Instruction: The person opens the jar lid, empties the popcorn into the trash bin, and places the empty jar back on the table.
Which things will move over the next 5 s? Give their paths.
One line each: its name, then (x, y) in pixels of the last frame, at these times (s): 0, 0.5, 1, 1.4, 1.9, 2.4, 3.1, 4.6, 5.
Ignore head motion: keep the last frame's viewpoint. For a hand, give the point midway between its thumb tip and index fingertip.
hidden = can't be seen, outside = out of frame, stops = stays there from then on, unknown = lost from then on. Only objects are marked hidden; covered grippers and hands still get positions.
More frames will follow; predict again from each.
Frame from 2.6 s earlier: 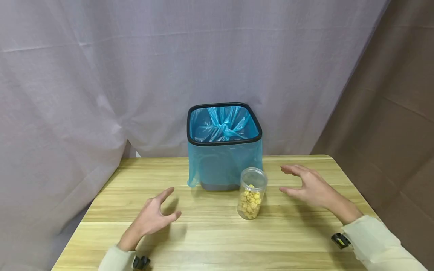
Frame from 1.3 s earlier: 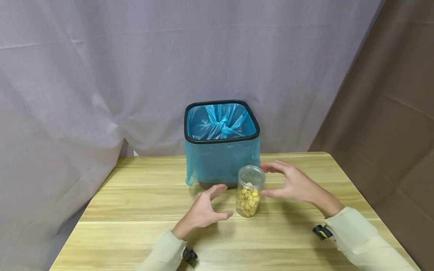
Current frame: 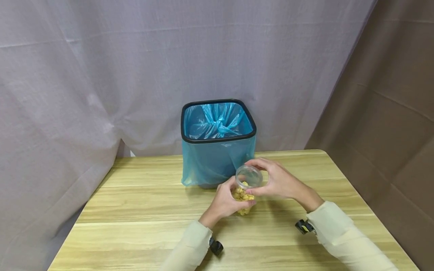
clear plastic popcorn jar: (245, 193) (234, 194) (224, 193) (218, 195) (216, 195) (215, 196) (213, 201) (213, 196) (212, 196)
clear round jar lid: (249, 176) (245, 179) (240, 182) (238, 185) (237, 186) (237, 188) (234, 192) (235, 188) (233, 187)
left hand: (258, 190) (249, 190) (239, 191) (232, 193) (230, 193) (230, 196) (229, 202) (228, 197) (227, 197)
right hand: (252, 178) (248, 182) (245, 183) (243, 185) (243, 186) (242, 190) (240, 193) (240, 187) (240, 185)

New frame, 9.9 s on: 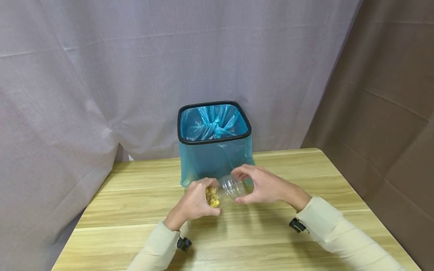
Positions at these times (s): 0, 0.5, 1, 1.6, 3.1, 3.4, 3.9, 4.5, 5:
clear plastic popcorn jar: (212, 196) (205, 196) (200, 197) (199, 198) (148, 180) (141, 163) (146, 138) (157, 124) (160, 120)
clear round jar lid: (236, 187) (246, 186) (252, 198) (254, 215) stops
left hand: (227, 197) (221, 197) (215, 196) (214, 198) (165, 178) (158, 163) (159, 143) (169, 127) (175, 122)
right hand: (240, 187) (250, 187) (257, 197) (260, 214) (271, 151) (266, 130) (253, 120) (247, 121) (247, 124)

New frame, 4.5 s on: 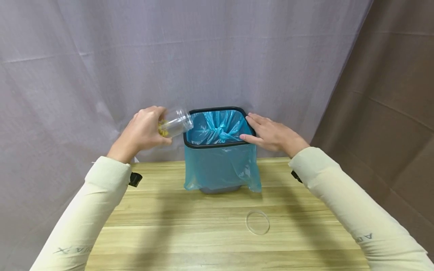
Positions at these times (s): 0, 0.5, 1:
left hand: (175, 130) (181, 125) (184, 122)

